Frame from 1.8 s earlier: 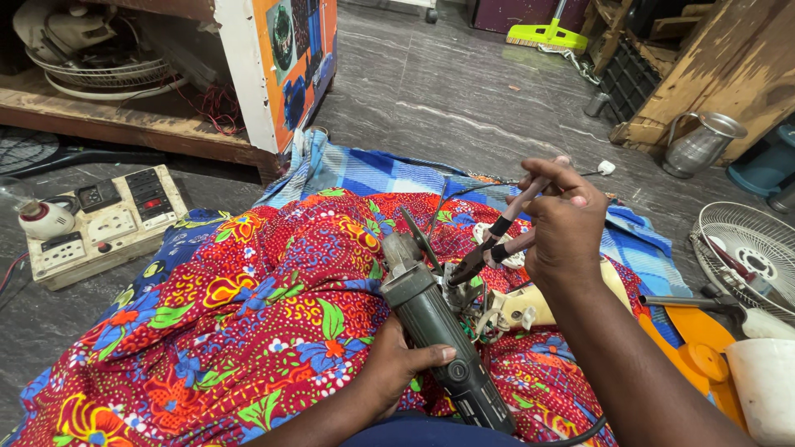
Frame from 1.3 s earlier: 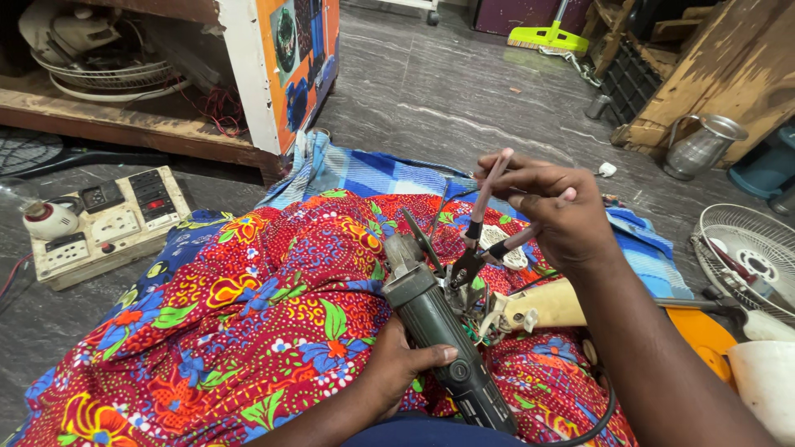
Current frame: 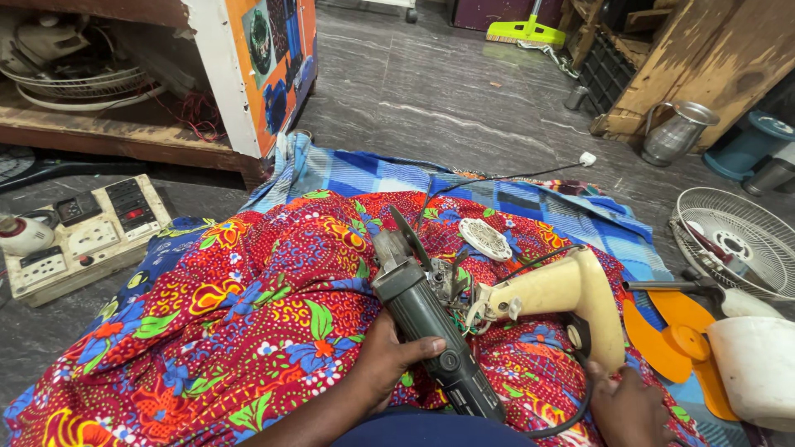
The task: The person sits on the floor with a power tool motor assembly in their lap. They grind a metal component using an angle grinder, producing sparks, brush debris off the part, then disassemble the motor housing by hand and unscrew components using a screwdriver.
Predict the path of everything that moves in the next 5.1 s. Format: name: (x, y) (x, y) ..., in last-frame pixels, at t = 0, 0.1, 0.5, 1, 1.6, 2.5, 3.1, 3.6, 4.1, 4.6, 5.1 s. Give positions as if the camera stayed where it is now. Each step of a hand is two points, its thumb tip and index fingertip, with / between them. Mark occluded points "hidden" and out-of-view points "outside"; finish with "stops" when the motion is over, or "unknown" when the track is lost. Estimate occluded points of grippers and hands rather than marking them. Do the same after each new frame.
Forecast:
dark green angle grinder: (425, 320) (425, 319) (423, 315) (442, 316) (441, 316) (440, 312) (425, 317) stops
pink-handled pliers: hidden hidden (631, 421) (631, 421) (631, 421) (631, 421) (631, 421) (617, 372) (602, 319) (585, 258) (487, 228)
left hand: (441, 344)/(430, 305) (441, 345)/(430, 305) (440, 349)/(430, 305) (446, 359)/(443, 314) (445, 360)/(441, 316) (442, 356)/(438, 306) (442, 352)/(436, 312) (440, 347)/(432, 308) (439, 347)/(431, 309) (439, 347)/(432, 312) (443, 347)/(438, 312)
right hand: (598, 371)/(631, 377) (593, 363)/(629, 360) (429, 392)/(449, 315) (453, 395)/(456, 325) (450, 395)/(458, 324) (447, 388)/(457, 317) (430, 394)/(454, 313) (586, 350)/(619, 348) (671, 383)/(693, 395) (704, 179)/(645, 204) (540, 152)/(516, 149)

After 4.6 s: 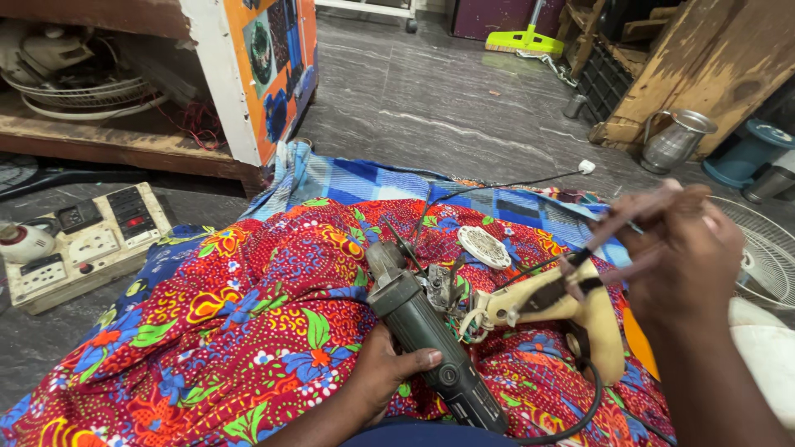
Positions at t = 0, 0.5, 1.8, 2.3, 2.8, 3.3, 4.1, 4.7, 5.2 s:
pink-handled pliers: (581, 267) (484, 237) (483, 235) (474, 242) (464, 240) (604, 214) hidden hidden hidden
left hand: (437, 356)/(430, 320) (441, 356)/(436, 320) (440, 356)/(434, 319) (441, 356)/(435, 319) (440, 356)/(432, 319) (438, 356)/(432, 320) (444, 356)/(434, 318) (452, 360)/(440, 318) (452, 363)/(442, 320)
right hand: (699, 188)/(642, 213) (537, 161)/(513, 157) (531, 163)/(515, 158) (510, 178)/(499, 162) (492, 176)/(471, 169) (697, 127)/(661, 143) (562, 383)/(564, 355) (459, 417)/(453, 342) (463, 418)/(453, 347)

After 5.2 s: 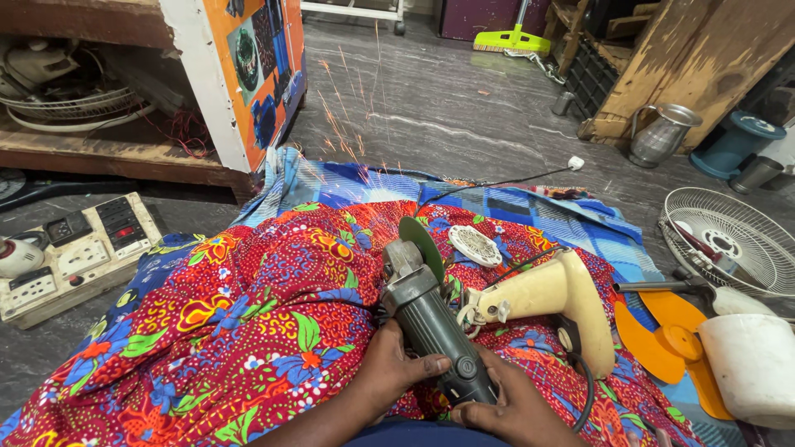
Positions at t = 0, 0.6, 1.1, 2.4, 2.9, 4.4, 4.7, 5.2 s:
dark green angle grinder: (431, 325) (430, 326) (430, 325) (428, 325) (428, 302) hidden hidden hidden
left hand: (447, 362)/(436, 319) (449, 361)/(436, 320) (449, 362)/(435, 318) (448, 364)/(434, 312) (451, 340)/(438, 288) (513, 373)/(482, 309) (517, 378)/(478, 333) (520, 378)/(481, 341)
right hand: (460, 416)/(448, 346) (461, 415)/(450, 343) (462, 414)/(455, 343) (463, 415)/(458, 343) (451, 390)/(452, 316) (502, 292)/(510, 267) (498, 294)/(507, 272) (495, 301)/(503, 280)

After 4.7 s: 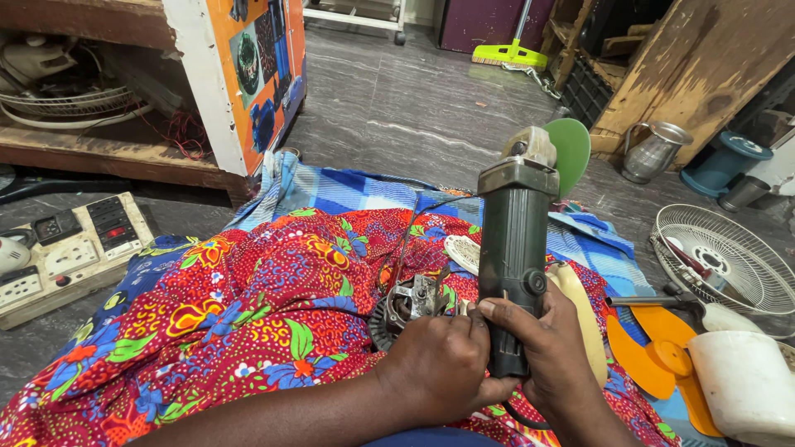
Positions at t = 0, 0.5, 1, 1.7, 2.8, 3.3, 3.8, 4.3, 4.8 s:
dark green angle grinder: (517, 242) (518, 251) (528, 242) (662, 300) (581, 316) (609, 322) stops
fan motor assembly with cream stand: (412, 305) (412, 305) (412, 305) (418, 309) (396, 326) (409, 316) (424, 313) (426, 311) (429, 308)
left hand: (510, 391)/(471, 344) (513, 391)/(474, 352) (504, 402)/(469, 345) (423, 346)/(397, 274) (390, 368)/(359, 299) (405, 350)/(381, 289) (415, 340)/(397, 290) (423, 347)/(408, 288) (420, 353)/(408, 282)
right hand: (493, 305)/(501, 284) (489, 312)/(498, 291) (492, 309)/(510, 279) (655, 376)/(692, 331) (581, 357)/(606, 342) (526, 282)/(540, 256) (494, 339)/(487, 304) (492, 315)/(492, 292) (435, 351)/(444, 287)

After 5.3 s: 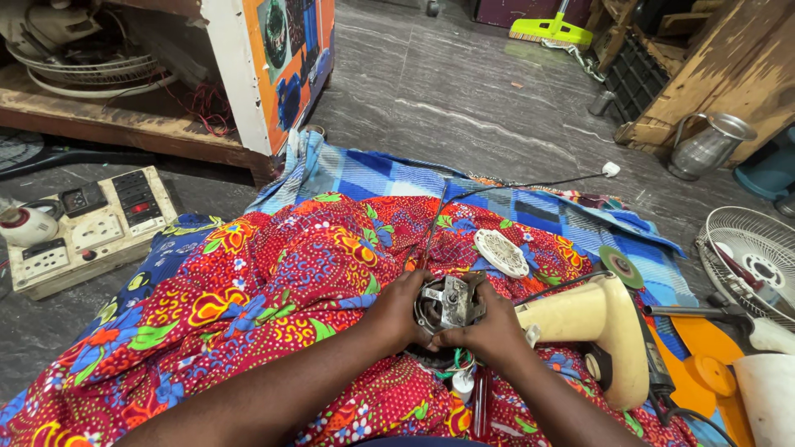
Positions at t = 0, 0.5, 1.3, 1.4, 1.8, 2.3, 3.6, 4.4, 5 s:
left hand: (435, 347)/(430, 279) (435, 350)/(425, 279) (432, 353)/(427, 281) (433, 351)/(427, 280) (434, 352)/(425, 278) (434, 355)/(426, 282) (439, 344)/(429, 285) (442, 331)/(428, 289) (444, 326)/(431, 284)
right hand: (439, 338)/(459, 285) (438, 338)/(460, 295) (434, 334)/(469, 302) (433, 335)/(469, 297) (429, 333)/(464, 290) (429, 337)/(467, 295) (439, 329)/(470, 285) (457, 331)/(472, 286) (451, 328)/(497, 268)

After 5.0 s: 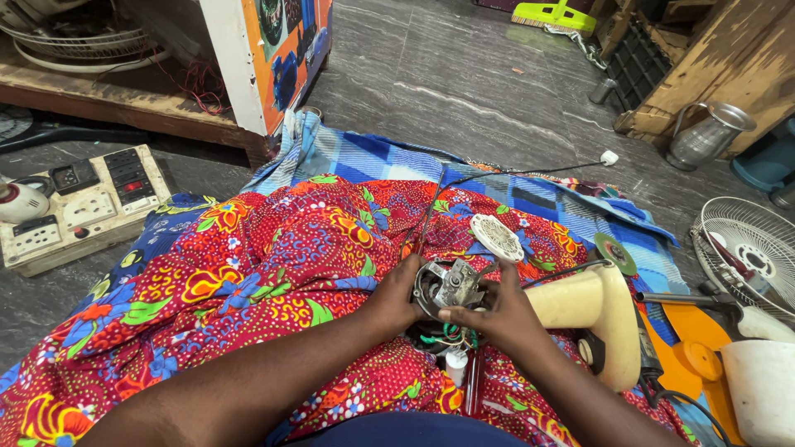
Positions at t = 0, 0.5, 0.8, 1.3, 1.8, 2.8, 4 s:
right hand: (446, 312)/(492, 254) (470, 344)/(505, 303) (477, 334)/(486, 298) (482, 309)/(492, 297) (451, 305)/(493, 255) (462, 317)/(478, 291) (470, 316)/(479, 289)

